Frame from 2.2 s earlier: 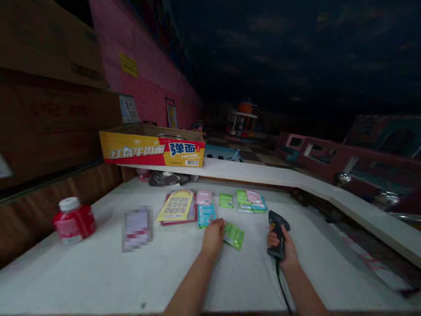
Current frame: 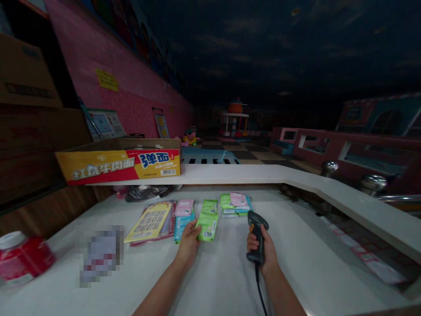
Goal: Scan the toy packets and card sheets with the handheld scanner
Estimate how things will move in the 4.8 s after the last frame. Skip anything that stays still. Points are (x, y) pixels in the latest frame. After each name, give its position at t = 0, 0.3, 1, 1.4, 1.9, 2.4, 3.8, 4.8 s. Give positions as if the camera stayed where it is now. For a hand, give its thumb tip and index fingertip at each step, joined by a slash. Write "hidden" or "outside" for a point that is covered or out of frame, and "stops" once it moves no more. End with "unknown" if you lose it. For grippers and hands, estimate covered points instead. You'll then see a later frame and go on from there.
green toy packet: (207, 227) (220, 196) (226, 197) (227, 200) (229, 200) (230, 198) hidden hidden
green toy packet: (210, 206) (210, 206) (210, 206) (210, 206) (210, 206) (210, 206) (235, 196) (238, 199)
left hand: (202, 224)/(201, 221) (215, 198)/(215, 198) (222, 195)/(222, 195) (223, 198)/(221, 199) (226, 201)/(224, 202) (233, 202)/(229, 198) (233, 197)/(230, 193) (233, 209)/(232, 197)

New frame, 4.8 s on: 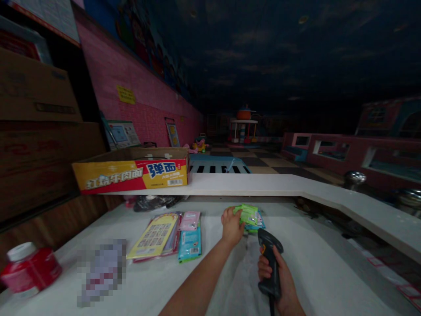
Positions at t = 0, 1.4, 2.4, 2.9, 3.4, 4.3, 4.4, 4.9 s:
black handheld barcode scanner: (270, 258) (264, 267) (274, 268) (278, 263) (278, 262) (279, 265) (280, 267) (281, 269)
pink toy packet: (190, 219) hidden (190, 251) (222, 228) (230, 221) (241, 211) stops
right hand: (270, 247)/(263, 252) (262, 253)/(256, 259) (272, 254)/(265, 260) (280, 250)/(271, 253) (279, 248)/(270, 253) (280, 253)/(273, 256) (280, 254)/(273, 256) (280, 256)/(275, 259)

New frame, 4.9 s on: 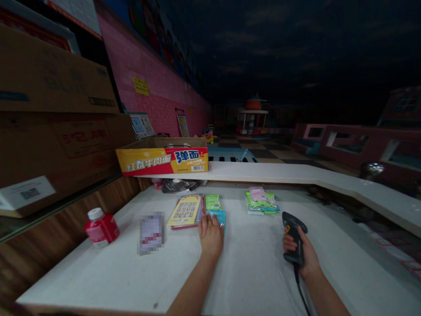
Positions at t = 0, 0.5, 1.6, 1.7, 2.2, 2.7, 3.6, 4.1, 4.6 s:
black handheld barcode scanner: (295, 237) (274, 253) (293, 239) (294, 237) (292, 235) (292, 236) (293, 238) (294, 238) (277, 250)
blue toy packet: (217, 219) (226, 228) (223, 223) (224, 224) (256, 194) (261, 191) stops
silver-white toy packet: hidden hidden hidden hidden (215, 214) (215, 214) (215, 217) (224, 222) (229, 230)
left hand: (220, 226)/(216, 217) (220, 228)/(219, 215) (219, 220)/(217, 221) (221, 220)/(218, 221) (254, 196)/(250, 195) (258, 193)/(255, 194) (227, 229)/(225, 219) (226, 230)/(220, 220) (221, 225)/(224, 220)
right hand: (294, 227)/(290, 230) (268, 237)/(263, 245) (293, 228)/(285, 232) (295, 228)/(289, 231) (294, 225)/(286, 229) (293, 224)/(285, 228) (294, 229)/(288, 230) (294, 230)/(289, 231) (272, 241)/(268, 245)

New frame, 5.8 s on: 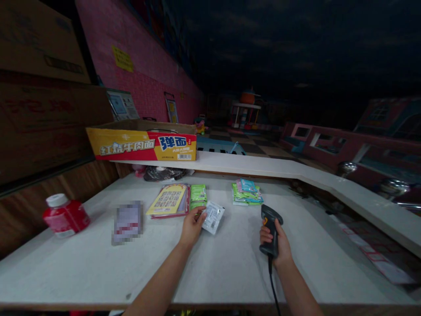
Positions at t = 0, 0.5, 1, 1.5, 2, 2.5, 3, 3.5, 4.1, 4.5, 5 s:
black handheld barcode scanner: (270, 228) (270, 227) (270, 226) (270, 226) (270, 227) (270, 230) (270, 229) (247, 249) (257, 239) (271, 228) (271, 226)
silver-white toy packet: (212, 217) (235, 189) (241, 186) (246, 184) stops
green toy packet: (197, 205) (197, 205) (197, 205) (197, 205) (197, 205) (199, 209) (210, 216) (203, 213) (204, 213) (207, 214) (221, 194)
left hand: (207, 213)/(206, 209) (234, 189)/(231, 189) unknown
right hand: (274, 220)/(268, 224) (273, 217)/(264, 221) (273, 216)/(265, 221) (273, 215)/(264, 220) (273, 217)/(264, 220) (272, 220)/(266, 223) (271, 221)/(265, 223) (245, 233)/(237, 241) (255, 226)/(249, 232) (272, 220)/(268, 223) (272, 217)/(266, 220)

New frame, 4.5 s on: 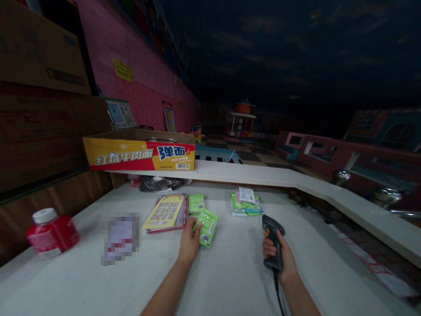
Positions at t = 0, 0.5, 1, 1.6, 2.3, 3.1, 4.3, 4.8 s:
black handheld barcode scanner: (274, 241) (273, 239) (273, 239) (274, 241) (273, 241) (262, 245) (268, 243) (267, 240)
green toy packet: (207, 226) (221, 204) (222, 204) (224, 204) (224, 204) (224, 204) (224, 204) hidden
green toy packet: (196, 203) (196, 203) (196, 203) (197, 202) (202, 212) (201, 219) (205, 222) (224, 202)
left hand: (202, 223)/(201, 224) (217, 207)/(216, 204) unknown
right hand: (274, 232)/(270, 236) (274, 229)/(268, 232) (274, 228)/(268, 232) (274, 231)/(269, 232) (273, 231)/(269, 233) (258, 234)/(252, 240) (270, 232)/(262, 236) (268, 229)/(260, 233)

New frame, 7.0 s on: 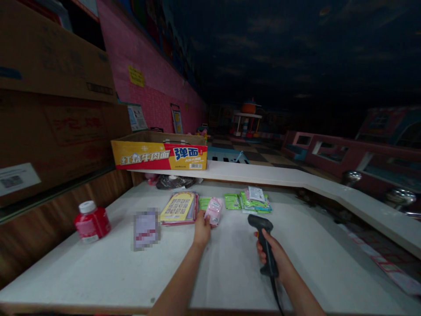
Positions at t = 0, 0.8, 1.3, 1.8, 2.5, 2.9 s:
black handheld barcode scanner: (264, 241) (267, 238) (271, 234) stops
pink toy packet: hidden (213, 212) (225, 202) (234, 199) stops
green toy packet: (204, 204) (204, 204) (204, 204) (204, 204) (209, 208) (214, 221)
right hand: (261, 228)/(256, 236) (266, 228)/(258, 233) (272, 223)/(264, 228) stops

